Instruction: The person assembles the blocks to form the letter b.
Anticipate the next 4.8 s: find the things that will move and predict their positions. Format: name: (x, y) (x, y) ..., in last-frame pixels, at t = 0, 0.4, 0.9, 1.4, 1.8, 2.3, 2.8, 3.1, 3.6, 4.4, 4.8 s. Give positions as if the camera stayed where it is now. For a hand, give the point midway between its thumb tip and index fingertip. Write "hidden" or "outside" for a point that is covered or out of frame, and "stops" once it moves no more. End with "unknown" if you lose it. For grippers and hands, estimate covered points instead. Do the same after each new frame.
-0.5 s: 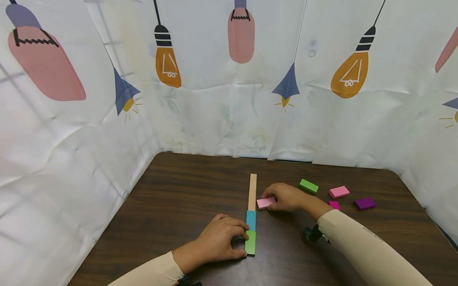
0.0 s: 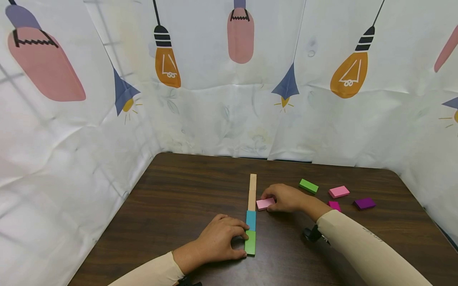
green block: (308, 186) (308, 186) (308, 186) (308, 186) (308, 186) (308, 184) (308, 185) (308, 185) (308, 186) (303, 189) (300, 192)
right hand: (259, 206) (258, 206) (263, 201) (277, 194) (288, 189) (299, 186) (302, 186) (302, 187) (303, 189) (297, 192) (294, 195)

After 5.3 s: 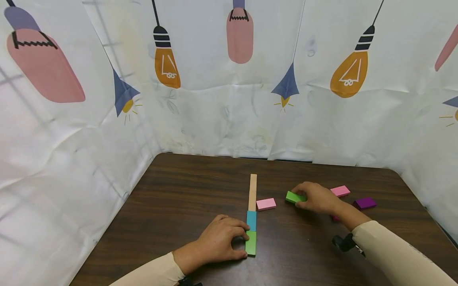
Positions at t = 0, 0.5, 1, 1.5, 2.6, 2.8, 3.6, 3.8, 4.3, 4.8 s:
green block: (295, 198) (292, 201) (289, 204) (288, 204) stops
right hand: (289, 201) (286, 204) (283, 207) (281, 209) (279, 210) (279, 210) (293, 200) (300, 198) (317, 201) (329, 209)

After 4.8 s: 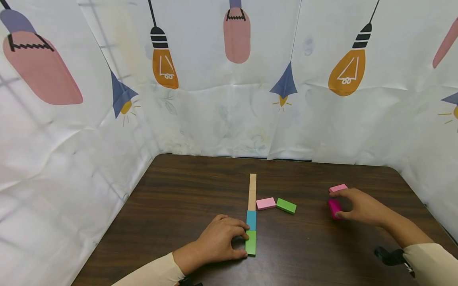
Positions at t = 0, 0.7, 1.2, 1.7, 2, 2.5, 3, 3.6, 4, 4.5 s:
magenta block: (335, 209) (337, 210) (334, 210) (327, 212) (320, 215) (311, 219) (306, 222) (303, 224) stops
right hand: (329, 208) (331, 215) (330, 214) (323, 216) (316, 219) (307, 223) (302, 226) (298, 227) stops

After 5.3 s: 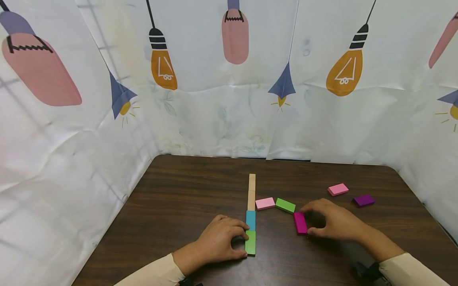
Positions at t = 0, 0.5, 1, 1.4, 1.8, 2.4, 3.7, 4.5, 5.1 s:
pink block: (338, 190) (338, 190) (338, 190) (338, 189) (338, 189) (338, 188) (330, 196) (319, 205) (308, 214)
right hand: (300, 224) (320, 204) (330, 193) (331, 191) (333, 191) (332, 190) (323, 200) (311, 209) (300, 219)

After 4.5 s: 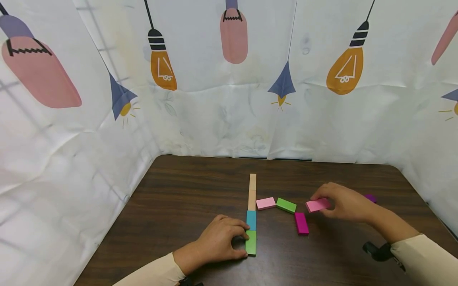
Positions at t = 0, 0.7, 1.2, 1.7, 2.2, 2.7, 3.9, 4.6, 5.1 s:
pink block: (318, 205) (307, 214) (300, 218) (293, 223) (287, 227) (281, 231) (269, 241) stops
right hand: (312, 209) (300, 219) (293, 223) (285, 227) (279, 230) (273, 235) (261, 246) (259, 248) (277, 227)

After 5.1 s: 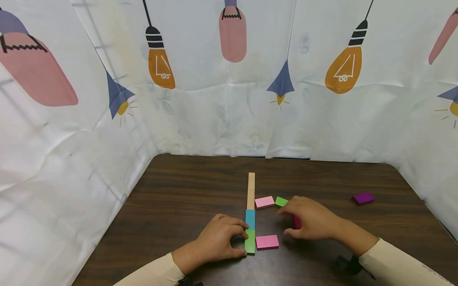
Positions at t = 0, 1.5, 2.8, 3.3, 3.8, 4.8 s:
purple block: (363, 198) (363, 198) (363, 198) (360, 199) (351, 199) (328, 208)
right hand: (276, 226) (343, 196) (357, 199) (351, 199) (343, 201) (318, 212)

